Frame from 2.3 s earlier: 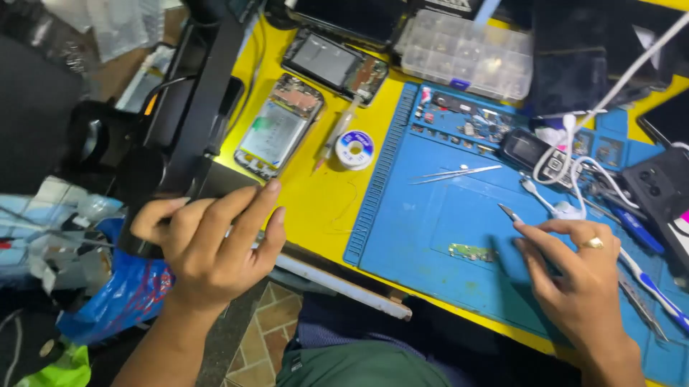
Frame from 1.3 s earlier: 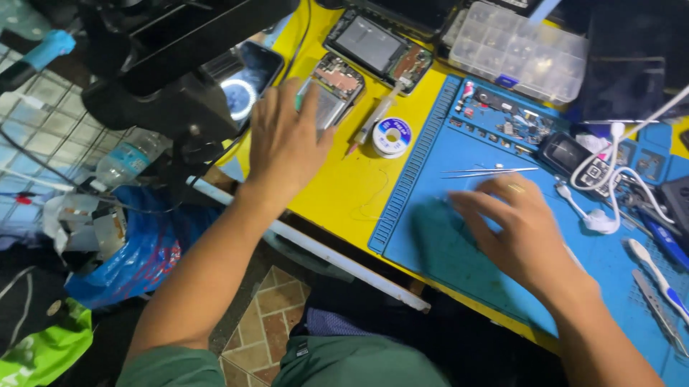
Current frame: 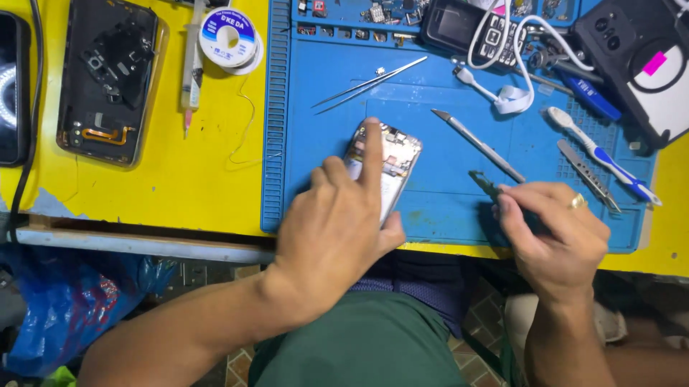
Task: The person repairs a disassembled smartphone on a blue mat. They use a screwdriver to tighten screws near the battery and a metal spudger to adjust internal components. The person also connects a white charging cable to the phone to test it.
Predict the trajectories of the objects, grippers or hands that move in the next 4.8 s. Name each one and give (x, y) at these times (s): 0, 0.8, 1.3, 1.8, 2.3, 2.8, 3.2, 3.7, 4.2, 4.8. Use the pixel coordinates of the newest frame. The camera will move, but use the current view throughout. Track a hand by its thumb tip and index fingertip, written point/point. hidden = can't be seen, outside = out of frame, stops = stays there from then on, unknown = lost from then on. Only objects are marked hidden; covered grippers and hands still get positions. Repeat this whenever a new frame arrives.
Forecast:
opened smartphone with white battery: (377, 185) (395, 177) stops
small green circuit board: (487, 186) (390, 247) (382, 243) (383, 249) (390, 248) (390, 211) (391, 212) (397, 214) stops
silver craft knife: (479, 145) (479, 145) (479, 145) (479, 145) (479, 145) (463, 129) (468, 164) (475, 212) (481, 211) (485, 213)
left hand: (393, 213)/(373, 121) (384, 238)/(373, 226) (367, 234)/(361, 232) (357, 246)/(362, 240) (366, 243)/(376, 234) (374, 207)/(378, 206) (382, 211)/(384, 195) (381, 202)/(381, 196) stops
right hand: (504, 193)/(506, 195) (399, 251)/(396, 246) (392, 249)/(397, 240) (398, 250)/(401, 242) (398, 252)/(400, 241) (479, 136)/(474, 119) (462, 207)/(454, 184) (418, 207)/(415, 191) stops

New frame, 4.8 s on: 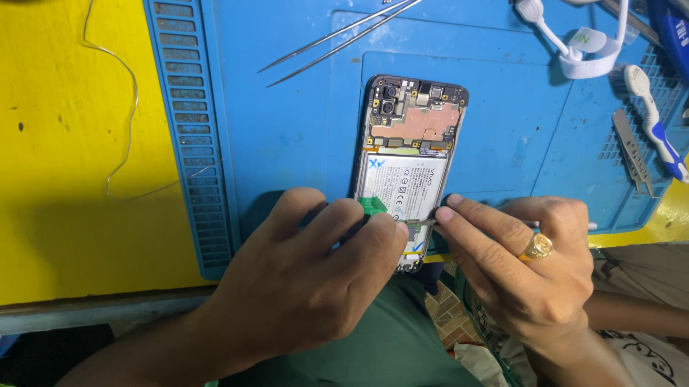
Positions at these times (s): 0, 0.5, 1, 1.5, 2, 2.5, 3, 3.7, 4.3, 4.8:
silver craft knife: (527, 225) (528, 225) (457, 226) (460, 224) (433, 225) (454, 223) (459, 223) (458, 220) (590, 218) (455, 221)
right hand: (454, 228)/(444, 211) (449, 228)/(442, 210) (465, 256)/(423, 225) (439, 239)/(424, 219) (446, 227)/(445, 209) (450, 245)/(424, 224) (442, 239)/(422, 219) (441, 243)/(422, 217) (446, 239)/(436, 209) (445, 238)/(419, 220)

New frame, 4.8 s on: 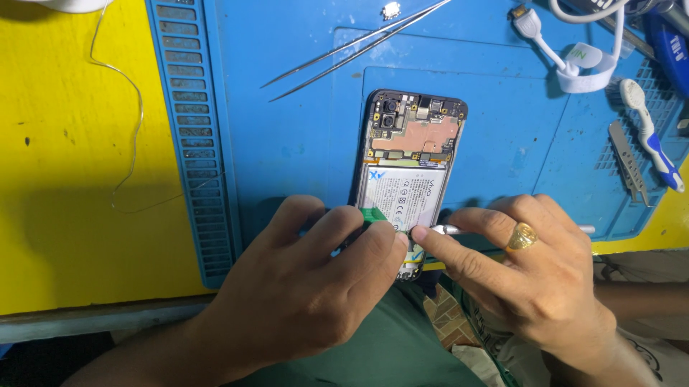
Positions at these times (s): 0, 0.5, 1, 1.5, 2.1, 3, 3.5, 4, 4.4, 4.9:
small green circuit board: (409, 240) (407, 241) (414, 238) (412, 239) (405, 240) (406, 290) (394, 294) (393, 276) stops
silver craft knife: (454, 230) (449, 226) (560, 207) (543, 195) (529, 223) (556, 162) stops
tiny black rubber piece: hidden hidden (419, 220) hidden hidden hidden (506, 167) stops
left hand: (401, 250)/(393, 243) (398, 253)/(394, 240) (404, 250)/(399, 241) (401, 248)/(400, 243) (399, 258)/(408, 249) (387, 319)/(402, 303) (426, 341)/(409, 329) (378, 308)/(382, 296) (372, 310)/(384, 288) (379, 302)/(383, 285)
right hand: (444, 247)/(418, 229) (452, 248)/(415, 224) (439, 263)/(425, 218) (433, 236)/(427, 217) (514, 183)/(504, 174) (524, 189)/(565, 189) (418, 305)/(423, 296) (419, 291)/(422, 286) (412, 290)/(417, 282) (409, 288)/(419, 277)

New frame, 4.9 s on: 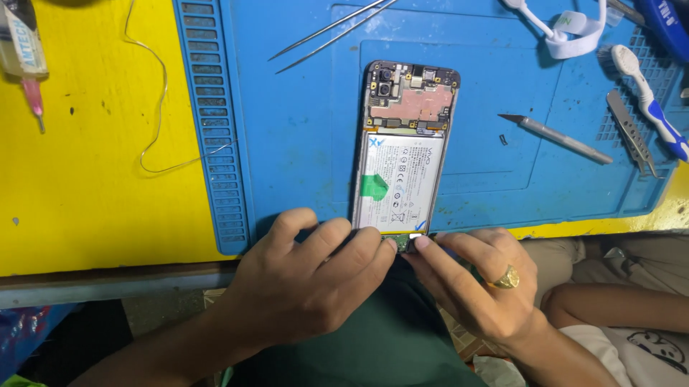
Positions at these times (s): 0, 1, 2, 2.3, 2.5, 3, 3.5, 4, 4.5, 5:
opened smartphone with white battery: (404, 158) (404, 158) (404, 158) (404, 158) (404, 158) (409, 166) (406, 196) (368, 113) (398, 116) (410, 127)
left hand: (381, 258)/(385, 245) (379, 251)/(383, 249) (373, 250)/(380, 253) (375, 257)/(381, 251) (376, 257)/(375, 253) (403, 307)/(395, 290) outside/(461, 84) unknown
right hand: (413, 256)/(421, 242) (449, 151)/(439, 138) (437, 118)/(399, 129) (445, 121)/(403, 106) (446, 209)/(458, 172) (442, 224)/(461, 162) (470, 275)/(520, 221) (513, 312)/(536, 304) (479, 374)/outside (485, 330)/(519, 357)

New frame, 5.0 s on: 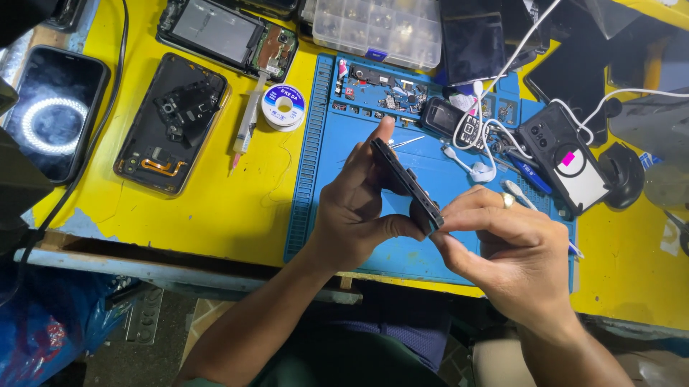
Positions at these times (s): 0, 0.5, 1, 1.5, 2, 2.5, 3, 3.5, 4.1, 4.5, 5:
opened smartphone with white battery: (407, 186) (410, 184) (411, 181) (415, 183) (417, 182) (420, 184) (407, 188) (401, 226) (441, 214) (433, 209) (426, 204)
left hand: (419, 236)/(374, 135) (420, 230)/(376, 127) (421, 229)/(379, 127) (419, 232)/(383, 125) (420, 233)/(379, 122) (423, 234)/(382, 121) (421, 226)/(390, 115) (373, 215)/(429, 204) (434, 253)/(445, 190) (429, 249)/(436, 180) (418, 240)/(435, 189)
right hand: (432, 237)/(441, 236) (433, 235)/(445, 228) (438, 232)/(447, 225) (441, 236)/(450, 225) (443, 233)/(454, 229) (455, 228)/(459, 219) (431, 231)/(433, 219) (427, 219)/(432, 212) (442, 212)/(448, 212) (434, 207)/(440, 205) (432, 201)/(434, 201)

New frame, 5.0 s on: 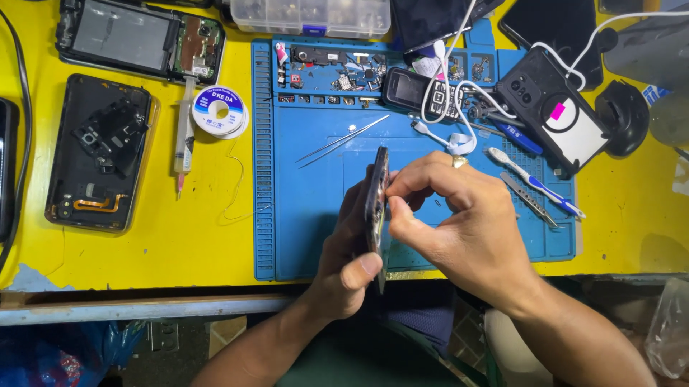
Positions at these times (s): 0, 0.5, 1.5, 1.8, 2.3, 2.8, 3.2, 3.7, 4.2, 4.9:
opened smartphone with white battery: (376, 215) (341, 201) (352, 210) (355, 209) (365, 216) (359, 226) (382, 203) (374, 204) stops
black plastic motherboard cover: (111, 135) (111, 135) (111, 135) (111, 135) (111, 135) (111, 135) (111, 135) (111, 135) (98, 123) (48, 133)
left hand: (376, 255)/(391, 189) (297, 182)/(351, 149) (318, 190)/(369, 163) (318, 189)/(376, 161) (334, 192)/(397, 175) (351, 197)/(376, 203) (377, 196)/(381, 175) (270, 228)/(281, 218) (96, 154)/(62, 105) (9, 148)/outside
right hand: (390, 204)/(391, 205) (390, 280)/(406, 254) (399, 273)/(404, 255) (405, 269)/(407, 255) (402, 282)/(405, 265) (440, 242)/(447, 230) (394, 276)/(398, 256) (400, 263)/(399, 233) (421, 265)/(416, 227) (69, 128)/(57, 124)

